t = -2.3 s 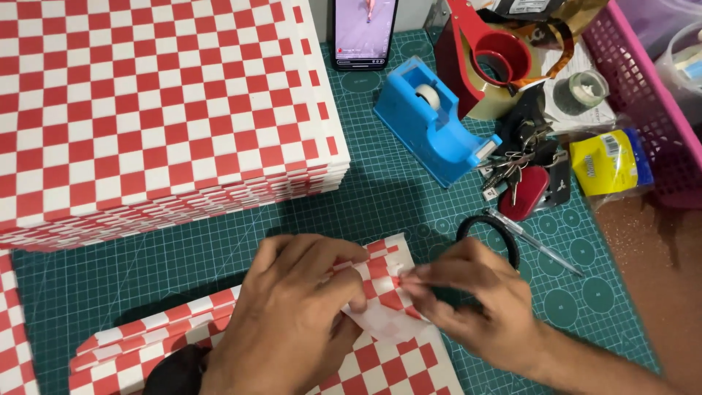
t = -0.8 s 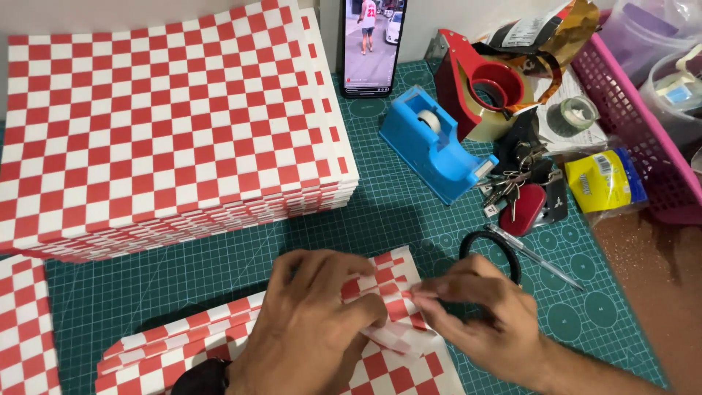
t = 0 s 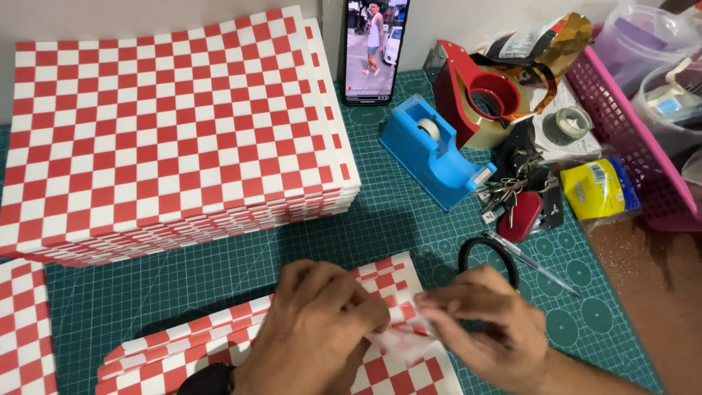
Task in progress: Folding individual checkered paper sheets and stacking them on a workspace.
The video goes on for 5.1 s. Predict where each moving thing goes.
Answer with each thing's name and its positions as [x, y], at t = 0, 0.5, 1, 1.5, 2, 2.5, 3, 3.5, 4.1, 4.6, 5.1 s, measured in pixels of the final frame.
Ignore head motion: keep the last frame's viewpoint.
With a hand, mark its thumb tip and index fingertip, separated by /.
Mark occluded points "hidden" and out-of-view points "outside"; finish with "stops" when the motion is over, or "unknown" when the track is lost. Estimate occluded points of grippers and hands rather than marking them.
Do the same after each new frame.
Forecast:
left hand: [361, 321]/[368, 328] [353, 322]/[377, 301] [348, 322]/[364, 326] [357, 320]/[368, 332] [363, 317]/[373, 327] [378, 326]/[371, 330] [371, 318]/[376, 327] [373, 328]/[377, 331] [356, 322]/[373, 328] [362, 314]/[378, 312] [359, 319]/[375, 322]
right hand: [426, 314]/[451, 312] [413, 300]/[427, 283] [428, 306]/[445, 300] [428, 310]/[451, 306] [426, 312]/[451, 309] [436, 312]/[459, 308] [424, 320]/[448, 338] [414, 309]/[415, 298] [414, 301]/[420, 280] [416, 295]/[437, 277] [437, 317]/[455, 330]

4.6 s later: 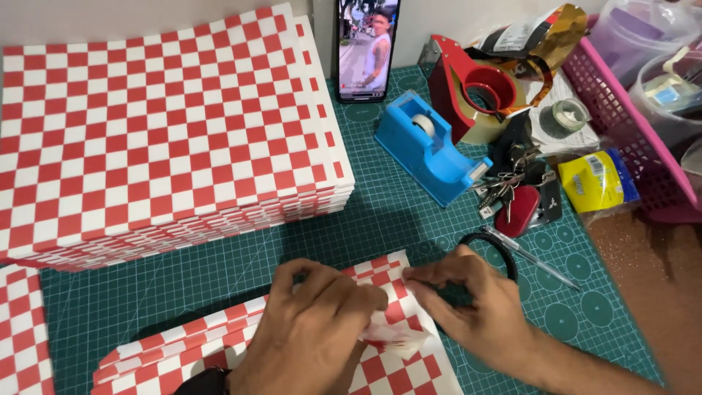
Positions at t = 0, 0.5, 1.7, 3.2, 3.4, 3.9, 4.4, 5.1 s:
left hand: [358, 312]/[373, 310] [355, 317]/[371, 320] [366, 328]/[374, 324] [334, 319]/[362, 319] [366, 317]/[369, 326] [347, 316]/[367, 317] [359, 316]/[365, 319] [356, 316]/[367, 326]
right hand: [412, 292]/[433, 274] [433, 314]/[451, 327] [420, 307]/[427, 303] [413, 301]/[418, 277] [408, 302]/[425, 281] [416, 301]/[424, 271] [439, 309]/[463, 331] [428, 313]/[437, 313]

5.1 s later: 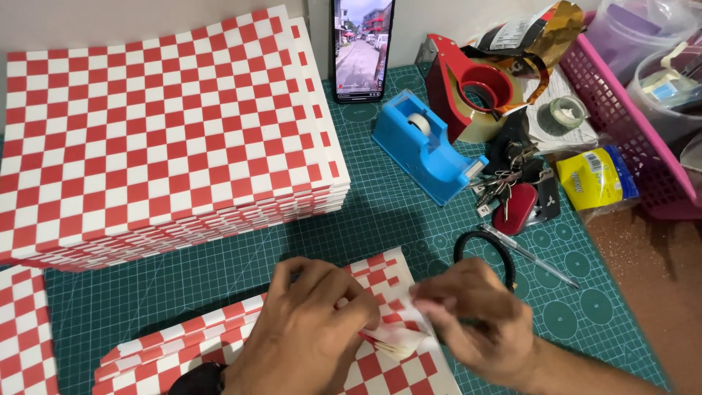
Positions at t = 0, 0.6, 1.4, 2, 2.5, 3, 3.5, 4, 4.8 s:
thin stack of red-and-white checkered paper sheets: [314, 353] [313, 356] [312, 357] [313, 355] [310, 356] [307, 362] [301, 366] stops
left hand: [351, 315]/[363, 325] [357, 323]/[366, 327] [360, 315]/[367, 324] [345, 319]/[376, 308] [360, 316]/[367, 322] [364, 312]/[369, 325] [344, 313]/[367, 299] [354, 312]/[364, 315] [352, 313]/[357, 318]
right hand: [422, 311]/[432, 311] [415, 312]/[429, 312] [402, 299]/[418, 278] [405, 299]/[415, 276] [413, 320]/[433, 322] [403, 301]/[413, 283] [403, 301]/[417, 278] [408, 320]/[431, 318] [424, 307]/[437, 307]

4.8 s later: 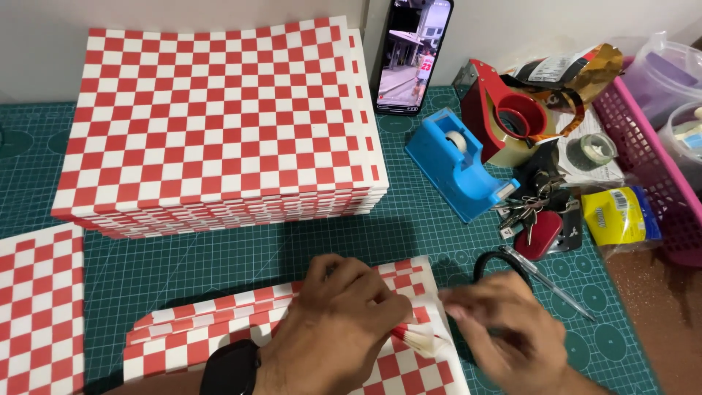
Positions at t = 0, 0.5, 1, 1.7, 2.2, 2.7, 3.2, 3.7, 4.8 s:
thin stack of red-and-white checkered paper sheets: [330, 355] [332, 355] [332, 355] [337, 352] [337, 352] [336, 353] [342, 349] [344, 347] [337, 351]
left hand: [382, 312]/[385, 317] [387, 316]/[394, 321] [382, 320]/[412, 289] [379, 319]/[388, 325] [389, 318]/[398, 322] [384, 314]/[400, 319] [385, 316]/[398, 328] stops
right hand: [455, 315]/[470, 316] [435, 310]/[443, 311] [430, 302]/[443, 287] [452, 328]/[465, 337] [434, 313]/[447, 311] [429, 305]/[448, 289] [456, 321]/[473, 319] [447, 322]/[465, 317] [430, 302]/[449, 286]

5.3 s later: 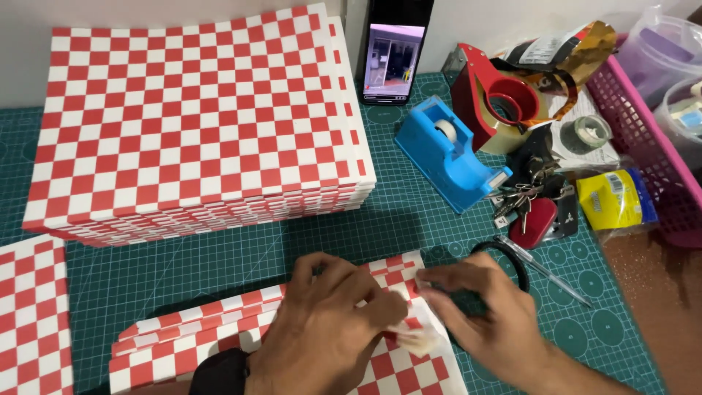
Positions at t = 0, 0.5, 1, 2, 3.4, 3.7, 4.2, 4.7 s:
left hand: [371, 313]/[381, 318] [375, 314]/[385, 325] [370, 310]/[383, 315] [376, 318]/[385, 325] [379, 308]/[386, 320] [373, 314]/[384, 318] [381, 313]/[392, 323] [361, 325]/[398, 297]
right hand: [423, 302]/[438, 276] [433, 322]/[462, 332] [418, 303]/[434, 284] [429, 317]/[451, 319] [421, 302]/[431, 287] [436, 321]/[464, 338] [421, 299]/[446, 296] [421, 300]/[443, 288]

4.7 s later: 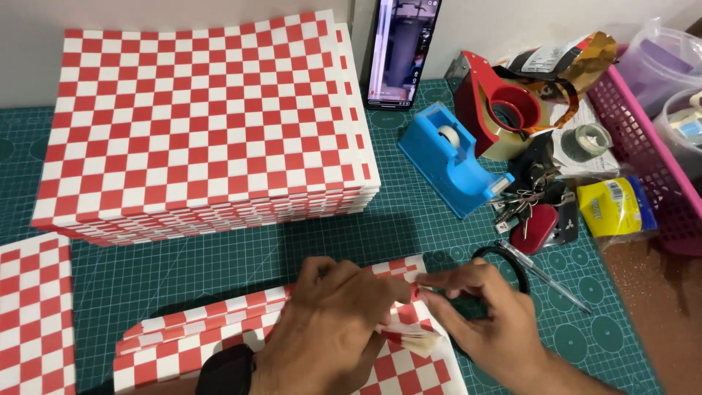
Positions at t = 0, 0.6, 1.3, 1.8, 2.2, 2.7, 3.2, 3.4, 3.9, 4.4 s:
left hand: [365, 326]/[402, 299] [389, 325]/[392, 316] [379, 325]/[389, 324] [385, 326]/[392, 325] [384, 324]/[390, 325] [375, 317]/[382, 326] [386, 323]/[389, 328] [384, 323]/[388, 328] [386, 323]/[396, 321] [378, 325]/[391, 318]
right hand: [424, 302]/[446, 291] [436, 294]/[445, 280] [448, 318]/[466, 329] [430, 313]/[447, 311] [423, 303]/[445, 285] [421, 308]/[442, 284] [429, 325]/[459, 320] [446, 309]/[466, 307] [421, 307]/[443, 292] [422, 304]/[439, 285]

